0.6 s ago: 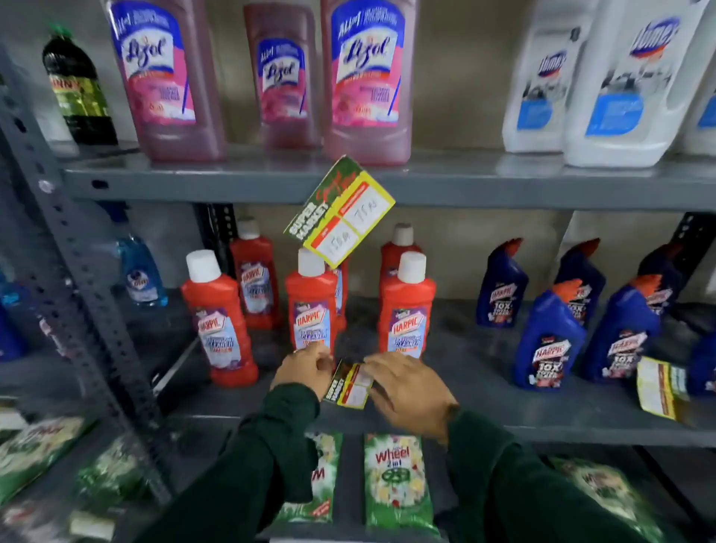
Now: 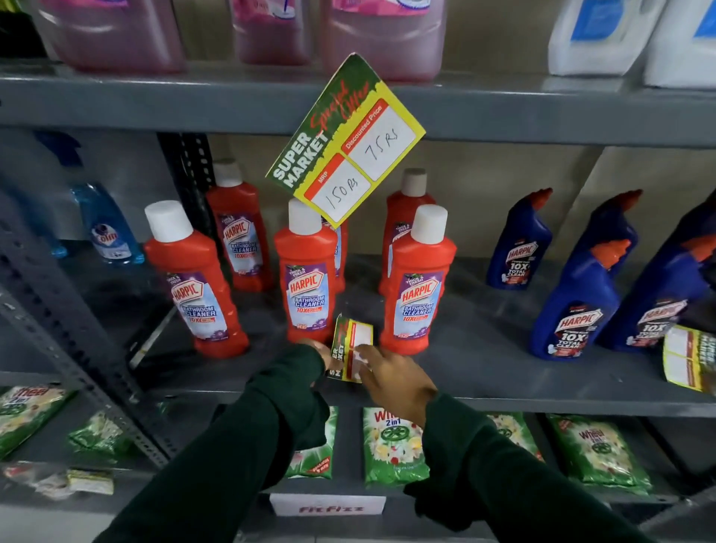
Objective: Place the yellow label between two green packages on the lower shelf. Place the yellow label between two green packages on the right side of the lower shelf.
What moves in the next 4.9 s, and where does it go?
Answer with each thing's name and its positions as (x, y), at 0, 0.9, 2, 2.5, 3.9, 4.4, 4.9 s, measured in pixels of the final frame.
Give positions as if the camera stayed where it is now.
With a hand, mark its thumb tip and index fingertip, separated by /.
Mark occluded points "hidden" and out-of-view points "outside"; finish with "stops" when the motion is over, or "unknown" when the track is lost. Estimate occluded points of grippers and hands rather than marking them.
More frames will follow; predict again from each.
yellow supermarket price label: (350, 349) (326, 412) (332, 412) (335, 411) stops
yellow supermarket price label: (690, 358) (690, 358) (690, 358) (690, 358) (685, 355) (679, 361) (698, 420)
left hand: (334, 363)/(328, 356) (306, 399)/(313, 404) (314, 386)/(310, 380) (327, 401)/(314, 405) (690, 382)/(665, 386) (705, 383)/(686, 385) (684, 404)/(671, 386)
right hand: (363, 362)/(361, 343) (363, 425)/(356, 422) (344, 414)/(361, 401) (346, 419)/(363, 399) (692, 375)/outside (705, 373)/(700, 373) (708, 411)/(704, 405)

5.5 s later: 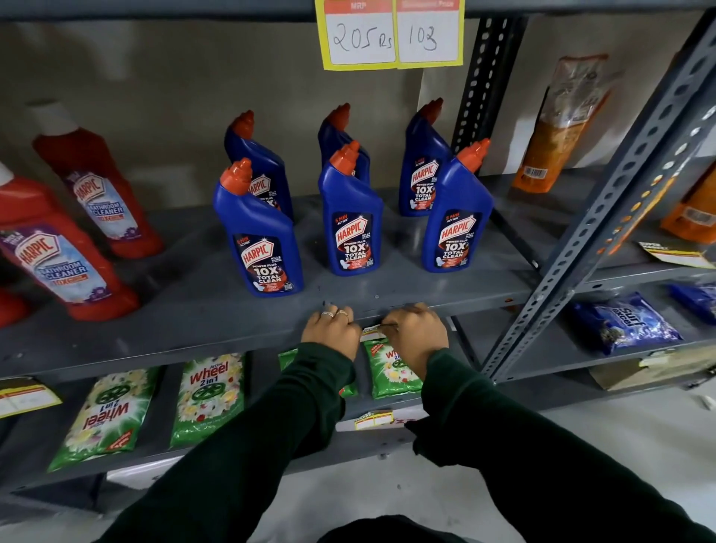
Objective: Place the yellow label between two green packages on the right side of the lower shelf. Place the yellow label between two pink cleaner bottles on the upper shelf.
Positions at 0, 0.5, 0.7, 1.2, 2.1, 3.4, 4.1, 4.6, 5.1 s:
left hand: (346, 360)/(344, 351) (350, 346)/(346, 354) (352, 360)/(346, 359) (349, 351)/(346, 338) (363, 335)/(350, 328) outside outside outside outside
right hand: (385, 332)/(389, 329) (382, 333)/(391, 333) (384, 337)/(395, 336) (382, 326)/(397, 322) (386, 316)/(398, 298) outside outside outside outside

